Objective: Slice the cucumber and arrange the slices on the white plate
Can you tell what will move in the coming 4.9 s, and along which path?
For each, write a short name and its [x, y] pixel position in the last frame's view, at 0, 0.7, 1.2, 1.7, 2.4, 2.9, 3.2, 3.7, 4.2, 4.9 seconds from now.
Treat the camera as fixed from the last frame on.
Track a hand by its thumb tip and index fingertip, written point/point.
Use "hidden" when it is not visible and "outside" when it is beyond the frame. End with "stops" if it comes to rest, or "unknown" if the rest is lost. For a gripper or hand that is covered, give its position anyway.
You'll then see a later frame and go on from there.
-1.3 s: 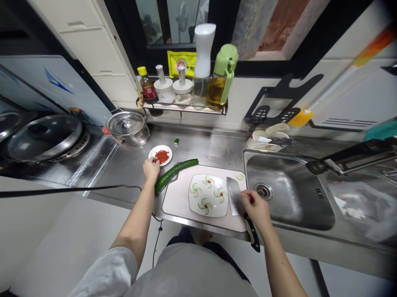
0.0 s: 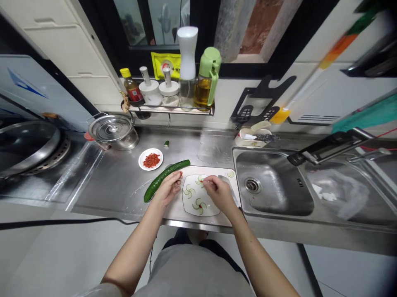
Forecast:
white plate with cucumber pinwheels: [200, 196] [200, 196] [200, 196] [200, 196] [200, 196] [200, 196] [200, 196] [200, 196] [204, 197] [210, 200]
small red chili piece: [181, 173] [189, 182] hidden hidden hidden hidden hidden [189, 192] stops
left hand: [181, 174]/[181, 173] [190, 185]/[188, 184] [181, 187]/[181, 185] [180, 194]/[181, 190] [181, 194]/[182, 191] [184, 195]/[188, 191] [184, 195]/[188, 191] [178, 191]/[178, 186] [185, 201]/[182, 194] [185, 206]/[183, 195]
right hand: [206, 182]/[205, 184] [193, 184]/[191, 185] [192, 189]/[192, 191] [190, 189]/[191, 191] [191, 189]/[190, 189] [190, 188]/[190, 190] [190, 189]/[190, 190] [215, 183]/[213, 183] [221, 204]/[220, 202] [226, 209]/[228, 208]

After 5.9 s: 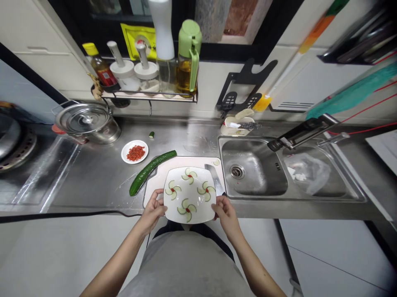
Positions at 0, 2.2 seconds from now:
left hand: [169, 206]/[166, 192] [193, 222]/[196, 214]

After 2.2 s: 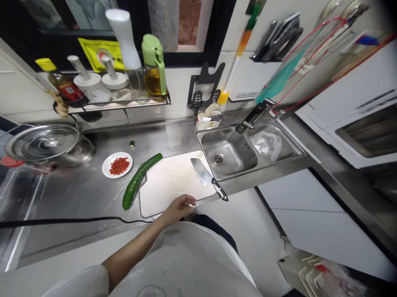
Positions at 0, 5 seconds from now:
left hand: [195, 208]/[195, 202] [185, 191]/[185, 188]

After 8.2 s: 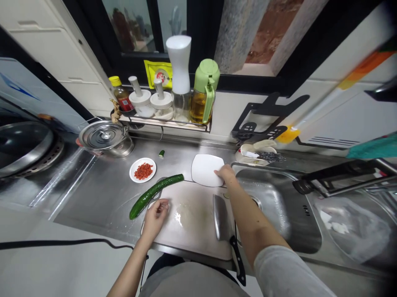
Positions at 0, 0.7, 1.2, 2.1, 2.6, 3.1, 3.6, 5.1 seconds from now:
long green cucumber: [153, 191] [153, 191] [153, 191] [160, 206] [157, 209] stops
black-handled cleaver: [226, 230] [226, 230] [224, 230] [224, 228] [221, 230] [214, 220] [200, 213] [195, 215]
left hand: [167, 206]/[168, 201] [163, 205]/[165, 200] [159, 195]/[156, 183] [159, 215]/[161, 201] [160, 217]/[159, 202] [186, 209]/[190, 204] stops
right hand: [214, 171]/[224, 168] [244, 208]/[246, 201] [228, 235]/[230, 225] [226, 235]/[230, 226] [223, 234]/[223, 228] [218, 230]/[217, 228] [201, 221]/[201, 216] [197, 231]/[195, 221]

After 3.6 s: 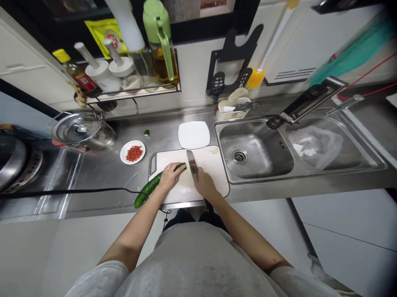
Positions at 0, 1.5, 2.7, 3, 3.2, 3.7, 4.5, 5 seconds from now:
black-handled cleaver: [195, 169] [191, 172] [187, 169] [192, 171] [197, 172] [191, 171] [211, 174] [213, 174]
left hand: [179, 171]/[186, 165] [180, 171]/[187, 165] [181, 171]/[186, 165] [181, 171]/[186, 165] [181, 171]/[186, 165] [181, 171]/[186, 166] [195, 171]/[195, 163] [199, 167]/[200, 159]
right hand: [197, 174]/[196, 171] [195, 182]/[192, 176] [192, 183]/[190, 175] [195, 180]/[194, 174] [200, 180]/[199, 175] [195, 181]/[195, 176] [218, 177]/[211, 171] [220, 177]/[213, 172]

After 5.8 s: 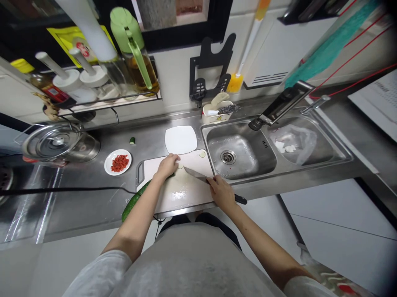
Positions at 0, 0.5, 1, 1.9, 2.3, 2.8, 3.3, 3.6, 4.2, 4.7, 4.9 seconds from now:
black-handled cleaver: [201, 177] [185, 175] [178, 178] [177, 177] [175, 177] [175, 176] [180, 176] [191, 179] [195, 184] [198, 183] [199, 182]
thin cucumber slice: hidden hidden hidden hidden hidden hidden [178, 171] [177, 173] [181, 178] [181, 162] [181, 163]
left hand: [175, 163]/[179, 160] [169, 176]/[173, 172] [169, 176]/[173, 172] [169, 176]/[173, 172] [169, 176]/[173, 172] [169, 176]/[173, 172] [169, 175]/[172, 170] [169, 165]/[171, 163] [181, 176]/[180, 173] [180, 164]/[183, 162] [181, 164]/[183, 161]
right hand: [211, 184]/[207, 179] [189, 183]/[189, 180] [182, 187]/[182, 184] [181, 190]/[180, 182] [180, 190]/[179, 182] [179, 190]/[178, 183] [185, 185]/[185, 181] [201, 184]/[194, 176] [205, 188]/[196, 181] [210, 189]/[203, 182] [211, 188]/[204, 181]

